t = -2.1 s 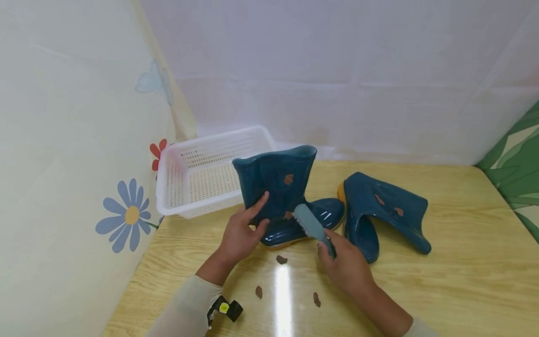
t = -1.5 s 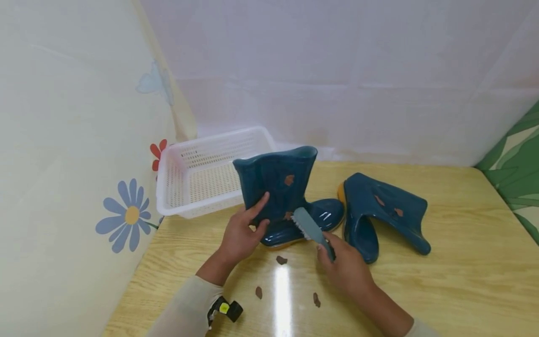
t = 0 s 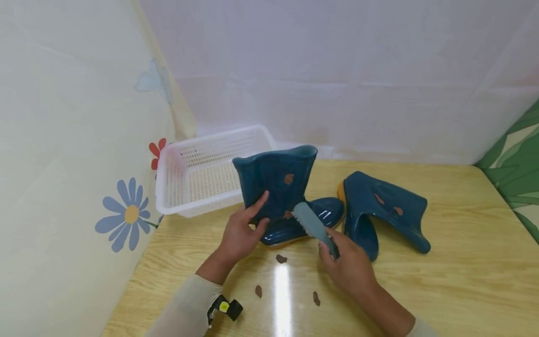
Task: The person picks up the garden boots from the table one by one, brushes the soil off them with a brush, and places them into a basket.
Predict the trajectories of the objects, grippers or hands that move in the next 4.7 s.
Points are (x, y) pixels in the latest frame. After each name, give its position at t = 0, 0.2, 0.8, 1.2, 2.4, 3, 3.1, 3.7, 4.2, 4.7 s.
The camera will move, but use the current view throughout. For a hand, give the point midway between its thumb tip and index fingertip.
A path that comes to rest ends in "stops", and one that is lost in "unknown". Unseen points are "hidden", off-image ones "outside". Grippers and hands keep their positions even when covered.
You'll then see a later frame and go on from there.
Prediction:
light blue scrub brush: (316, 227) (311, 232) (308, 231) (311, 229) (313, 233) (327, 220) (324, 219) (310, 196) (309, 197) (309, 202)
right hand: (313, 237) (310, 240) (309, 239) (310, 238) (312, 241) (326, 230) (325, 229) (312, 208) (312, 210) (311, 213)

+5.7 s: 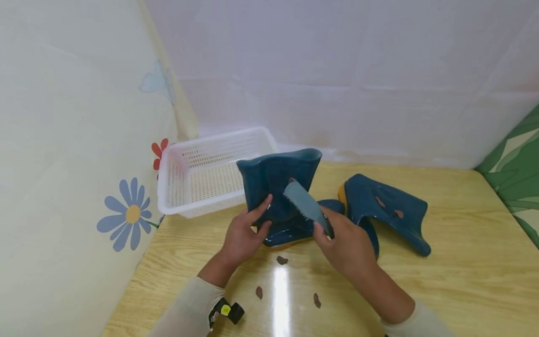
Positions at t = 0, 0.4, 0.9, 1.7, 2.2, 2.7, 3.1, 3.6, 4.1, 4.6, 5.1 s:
light blue scrub brush: (308, 207) (311, 200) (315, 198) (309, 206) (310, 204) (311, 202) (316, 198) (315, 201) (314, 205) (312, 207) (312, 210)

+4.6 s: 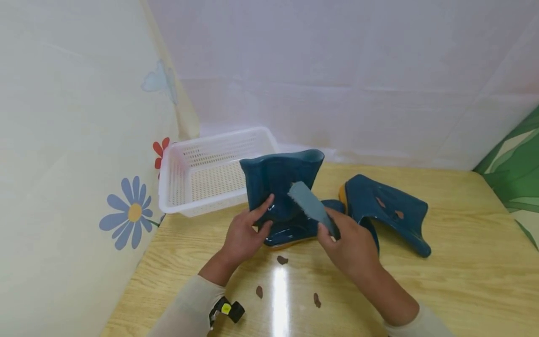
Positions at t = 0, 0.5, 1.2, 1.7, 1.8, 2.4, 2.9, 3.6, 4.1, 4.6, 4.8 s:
dark teal rubber boot: (289, 199) (288, 199) (289, 200) (290, 200) (289, 200) (291, 201) (291, 201) (288, 198) (279, 192) (279, 189) (281, 194)
light blue scrub brush: (313, 207) (313, 210) (314, 213) (314, 206) (314, 213) (320, 210) (321, 224) (326, 224) (335, 236) (337, 239) (337, 241)
left hand: (263, 209) (263, 209) (264, 209) (264, 209) (264, 209) (264, 210) (265, 210) (263, 210) (256, 202) stops
right hand: (314, 217) (315, 220) (316, 223) (317, 218) (316, 223) (321, 223) (322, 233) (329, 234) (336, 245) (336, 249) (336, 249)

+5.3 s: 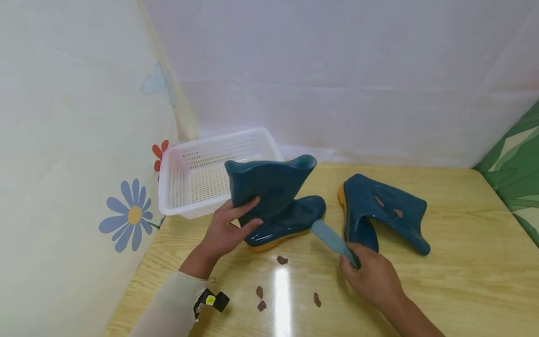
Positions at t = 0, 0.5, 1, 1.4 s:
dark teal rubber boot: (276, 202) (270, 203) (266, 197) (261, 188)
left hand: (251, 212) (239, 202) (237, 198) (232, 190)

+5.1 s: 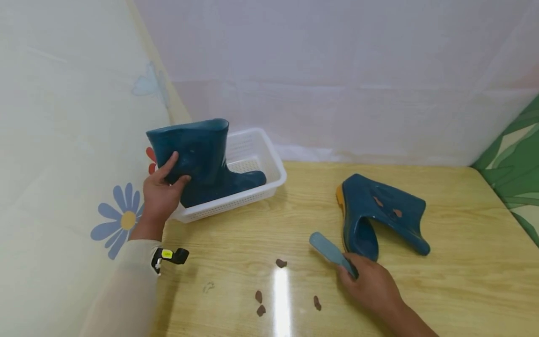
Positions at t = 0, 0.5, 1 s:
dark teal rubber boot: (202, 168) (205, 179) (218, 194)
left hand: (173, 163) (175, 182) (177, 210)

